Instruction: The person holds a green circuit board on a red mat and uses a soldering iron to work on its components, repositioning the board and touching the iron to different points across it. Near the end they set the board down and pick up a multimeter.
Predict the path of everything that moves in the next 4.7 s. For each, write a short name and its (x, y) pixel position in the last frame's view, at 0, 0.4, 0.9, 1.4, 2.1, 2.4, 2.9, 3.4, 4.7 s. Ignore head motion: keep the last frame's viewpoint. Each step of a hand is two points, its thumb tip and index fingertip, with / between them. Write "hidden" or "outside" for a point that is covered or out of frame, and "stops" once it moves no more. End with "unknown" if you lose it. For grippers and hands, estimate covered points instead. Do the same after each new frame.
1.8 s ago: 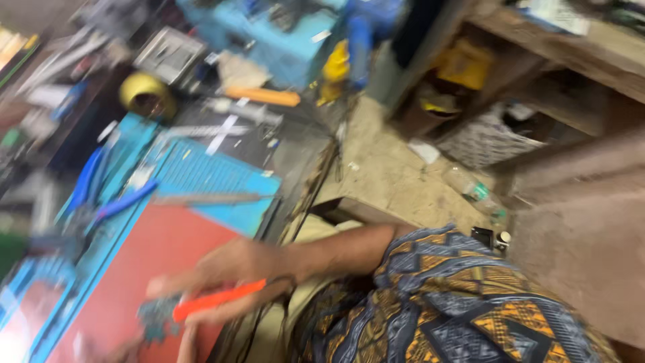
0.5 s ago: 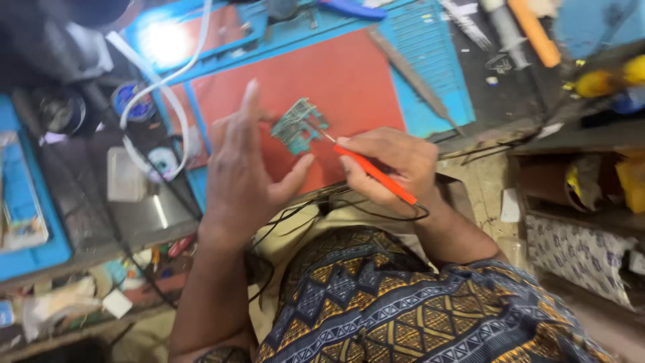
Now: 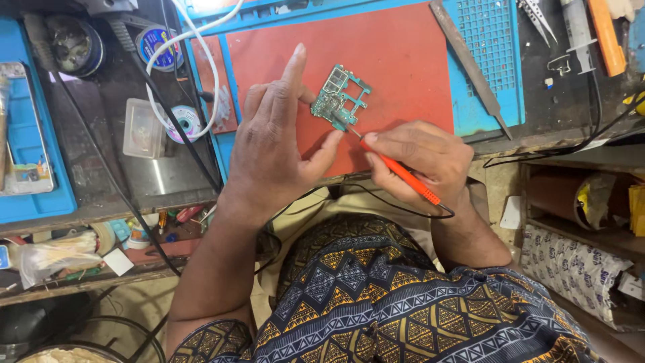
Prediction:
green circuit board: (340, 98) (340, 94) (336, 94) (331, 93) (328, 93) (328, 94) (327, 94) (338, 92) (344, 97)
orange-handled soldering iron: (387, 160) (391, 157) (392, 143) (382, 143) (379, 141) (376, 141) (376, 142) (386, 140) (393, 153)
left hand: (334, 137)/(296, 47) (306, 120)/(293, 46) (312, 117)/(292, 46) (304, 117)/(288, 47) (310, 118)/(288, 47) stops
right hand: (375, 150)/(375, 134) (380, 149)/(377, 131) (376, 136)/(370, 115) (369, 141)/(362, 122) (365, 141)/(359, 120) (363, 143)/(357, 121) (363, 144)/(357, 120) (375, 144)/(369, 123) (378, 149)/(371, 134)

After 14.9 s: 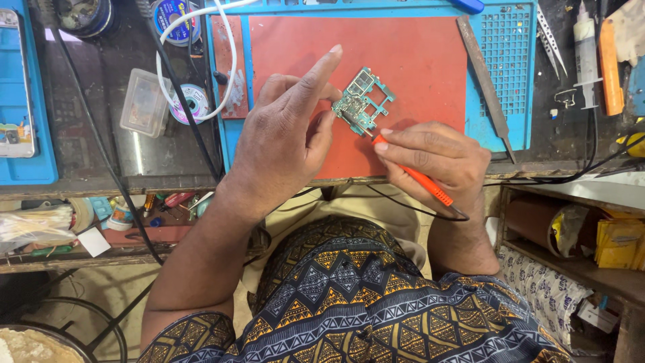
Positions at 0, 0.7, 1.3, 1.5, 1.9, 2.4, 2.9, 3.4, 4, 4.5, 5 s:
green circuit board: (363, 101) (363, 100) (363, 100) (362, 99) (363, 99) (363, 99) (375, 98) (381, 92) (373, 98) (361, 97) (357, 96)
orange-handled soldering iron: (399, 159) (398, 159) (396, 159) (395, 160) (396, 160) (397, 157) (410, 158) (455, 154) (469, 156) (418, 173) (409, 174)
left hand: (330, 116)/(334, 46) (330, 116)/(334, 46) (330, 116)/(334, 46) (330, 116)/(334, 46) (330, 116)/(334, 47) (330, 116)/(334, 45) (338, 114)/(345, 41) (356, 133)/(357, 48) (364, 134)/(359, 37) (350, 132)/(343, 52) (341, 123)/(341, 70)
right hand: (385, 157)/(383, 142) (385, 158)/(381, 143) (384, 158)/(381, 143) (383, 158)/(380, 143) (384, 158)/(379, 143) (382, 159)/(379, 144) (398, 159)/(396, 142) (429, 151)/(443, 127) (444, 144)/(455, 126) (405, 161)/(414, 146) (393, 162)/(402, 149)

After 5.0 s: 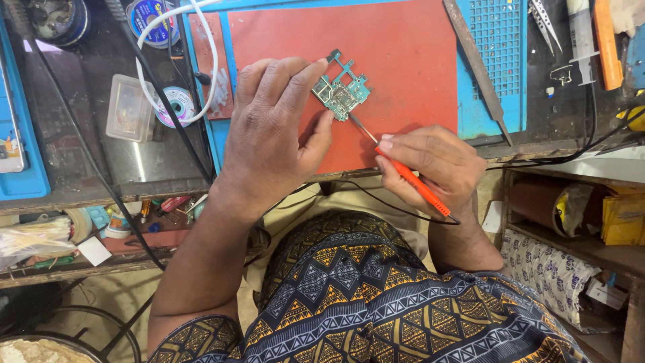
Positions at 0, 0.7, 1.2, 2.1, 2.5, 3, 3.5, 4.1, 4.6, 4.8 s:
green circuit board: (340, 88) (342, 84) (348, 81) (359, 79) (360, 78) (350, 81) (346, 83) stops
orange-handled soldering iron: (399, 165) (404, 157) (404, 159) (418, 156) (417, 156) (414, 152) (404, 159) (404, 150) stops
left hand: (326, 117)/(321, 62) (334, 122)/(322, 55) (340, 119)/(327, 47) (351, 119)/(341, 41) (353, 119)/(342, 38) (344, 119)/(332, 41) (341, 121)/(327, 44) (339, 121)/(321, 43) stops
right hand: (383, 154)/(390, 139) (385, 148)/(390, 133) (390, 146)/(396, 132) (398, 146)/(407, 130) (399, 145)/(407, 130) (390, 146)/(397, 131) (388, 147)/(393, 132) (384, 143)/(388, 127) (383, 141)/(386, 123) (383, 140)/(387, 121)

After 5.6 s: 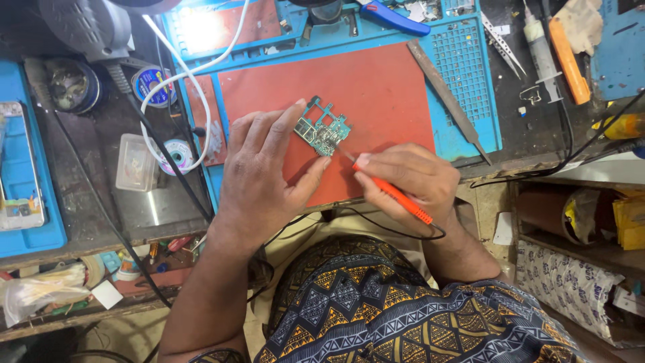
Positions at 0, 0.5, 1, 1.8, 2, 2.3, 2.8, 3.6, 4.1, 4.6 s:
orange-handled soldering iron: (381, 183) (384, 177) (377, 183) (370, 180) (370, 180) (367, 179) (370, 176) (370, 177) (366, 182) (372, 180)

